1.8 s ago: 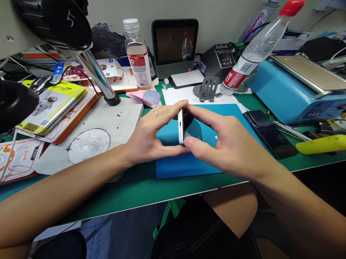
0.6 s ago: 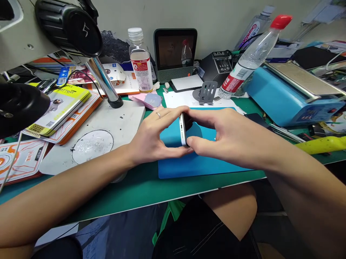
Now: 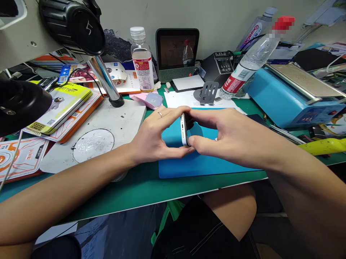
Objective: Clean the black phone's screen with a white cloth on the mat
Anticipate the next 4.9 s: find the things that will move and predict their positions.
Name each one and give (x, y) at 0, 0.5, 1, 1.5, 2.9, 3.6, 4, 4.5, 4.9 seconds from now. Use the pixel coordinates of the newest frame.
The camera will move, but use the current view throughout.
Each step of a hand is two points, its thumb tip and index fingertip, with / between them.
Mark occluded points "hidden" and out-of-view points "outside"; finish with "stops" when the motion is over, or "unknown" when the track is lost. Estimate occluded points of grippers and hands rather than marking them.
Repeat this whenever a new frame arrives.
black smartphone with silver frame: (185, 129) (185, 129) (184, 129) (184, 126) (200, 144) (199, 145) (197, 146) stops
white cleaning cloth: hidden hidden hidden hidden (237, 143) (232, 141) (216, 138) (206, 143) (203, 150)
clear glass screen protector: hidden hidden hidden (183, 128) (212, 116) (208, 120) stops
left hand: (189, 145)/(196, 112) (190, 145)/(195, 111) (189, 144)/(194, 111) (185, 141)/(193, 108) (187, 159)/(192, 131) (186, 163)/(191, 136) stops
right hand: (191, 137)/(184, 135) (192, 139)/(181, 131) (192, 135)/(182, 132) (190, 141)/(181, 116) (236, 113)/(230, 94) (231, 145)/(225, 142) (211, 152)/(207, 140) (188, 180)/(196, 142) (193, 184)/(201, 146)

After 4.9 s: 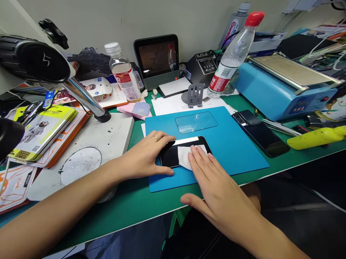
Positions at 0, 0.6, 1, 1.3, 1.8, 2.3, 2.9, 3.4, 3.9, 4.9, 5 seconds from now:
black smartphone with silver frame: (183, 151) (185, 151) (184, 152) (184, 152) (184, 152) (184, 152) (181, 154) (194, 155) stops
white cleaning cloth: (189, 156) (182, 156) (173, 142) (161, 161) (195, 155) (165, 155) (194, 156) (171, 156) (173, 163) (177, 155) (175, 159)
left hand: (175, 173)/(177, 141) (177, 176)/(177, 139) (158, 129)/(164, 136) (159, 130)/(164, 139) (159, 135)/(164, 139) (161, 137)/(166, 140) (171, 156)/(179, 150) (163, 138)/(167, 135) (181, 131)/(179, 128) (193, 173)/(178, 147) (190, 173)/(175, 147)
right hand: (182, 194)/(188, 151) (171, 204)/(180, 156) (150, 180)/(170, 139) (148, 216)/(158, 161) (186, 189)/(193, 151) (149, 192)/(162, 147) (187, 181)/(191, 147) (153, 198)/(165, 146) (165, 194)/(164, 146) (213, 129)/(201, 124) (216, 128)/(203, 125)

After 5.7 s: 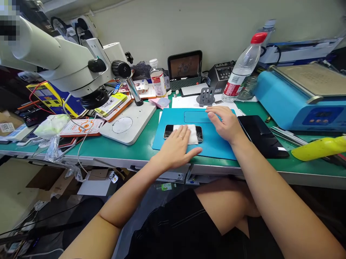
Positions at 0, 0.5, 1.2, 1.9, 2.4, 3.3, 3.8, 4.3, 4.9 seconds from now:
white cleaning cloth: (185, 134) (194, 134) (177, 133) (172, 131) (197, 132) (177, 136) (187, 132) (173, 136) (200, 135)
left hand: (202, 149)/(190, 130) (215, 153)/(198, 129) (196, 149)/(182, 130) (183, 142)/(175, 127) (217, 150)/(202, 129) (195, 161)/(182, 135) (201, 145)/(192, 128) (180, 150)/(176, 134) (221, 155)/(205, 132)
right hand: (209, 113)/(203, 113) (210, 111)/(203, 112) (211, 111)/(204, 113) (215, 109)/(205, 112) (215, 109)/(206, 112) (215, 109)/(206, 111) (217, 109)/(206, 112) (221, 110)/(205, 112) (222, 110)/(205, 112)

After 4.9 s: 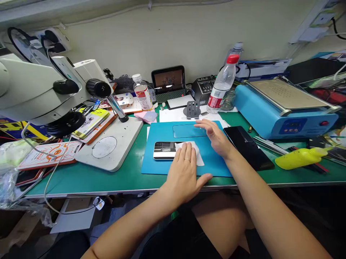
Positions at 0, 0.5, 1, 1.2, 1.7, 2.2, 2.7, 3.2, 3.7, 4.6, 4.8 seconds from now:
white cleaning cloth: (190, 153) (166, 147) (175, 155) (158, 153) (185, 149) (157, 152) (185, 150) (165, 157) (176, 149) (162, 149) (168, 146)
left hand: (213, 174)/(194, 148) (186, 162)/(170, 142) (192, 179)/(178, 151) (170, 169)/(159, 149) (217, 175)/(189, 143) (171, 172)/(159, 147) (208, 173)/(190, 145) (176, 182)/(168, 154) (193, 168)/(181, 144) (178, 169)/(166, 146) (193, 168)/(171, 141)
right hand: (208, 128)/(192, 127) (210, 128)/(192, 128) (210, 127)/(191, 126) (209, 128)/(191, 127) (216, 125)/(196, 125) (218, 125)/(198, 127) (215, 124)/(198, 127) (214, 126)/(198, 129) (218, 126)/(199, 129) (207, 131)/(193, 131) (202, 133)/(190, 132)

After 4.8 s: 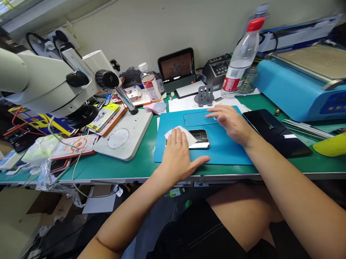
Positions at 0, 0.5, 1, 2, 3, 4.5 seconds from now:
white cleaning cloth: (181, 136) (193, 142) (172, 139) (200, 136) (202, 138) (182, 140)
left hand: (209, 157)/(183, 131) (220, 171)/(195, 136) (187, 151)/(174, 134) (222, 154)/(207, 133) (233, 164)/(208, 134) (204, 162)/(187, 136)
right hand: (219, 118)/(204, 119) (226, 112)/(205, 117) (222, 115)/(204, 117) (228, 109)/(207, 115) (233, 106)/(208, 112) (233, 105)/(208, 113)

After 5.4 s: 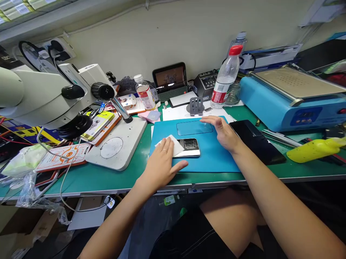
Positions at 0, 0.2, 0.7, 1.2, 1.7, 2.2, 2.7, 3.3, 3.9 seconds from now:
white cleaning cloth: (170, 145) (196, 148) (165, 154) (165, 146) (186, 149) (162, 133) (168, 129) stops
clear glass screen protector: (195, 127) (195, 127) (195, 127) (195, 127) (195, 127) (195, 127) (194, 126) (187, 123) (178, 138)
left hand: (188, 162)/(173, 141) (222, 173)/(200, 143) (180, 174)/(169, 149) (181, 162)/(168, 141) (185, 173)/(193, 145) (161, 130)/(162, 131) (169, 125)/(168, 124) (172, 131)/(178, 117) (167, 143)/(169, 114)
right hand: (220, 118)/(198, 122) (220, 118)/(198, 122) (219, 119)/(198, 122) (220, 119)/(198, 123) (203, 125)/(200, 120) (197, 128)/(193, 115) (193, 133)/(189, 118) (183, 130)/(188, 103) (172, 156)/(180, 114)

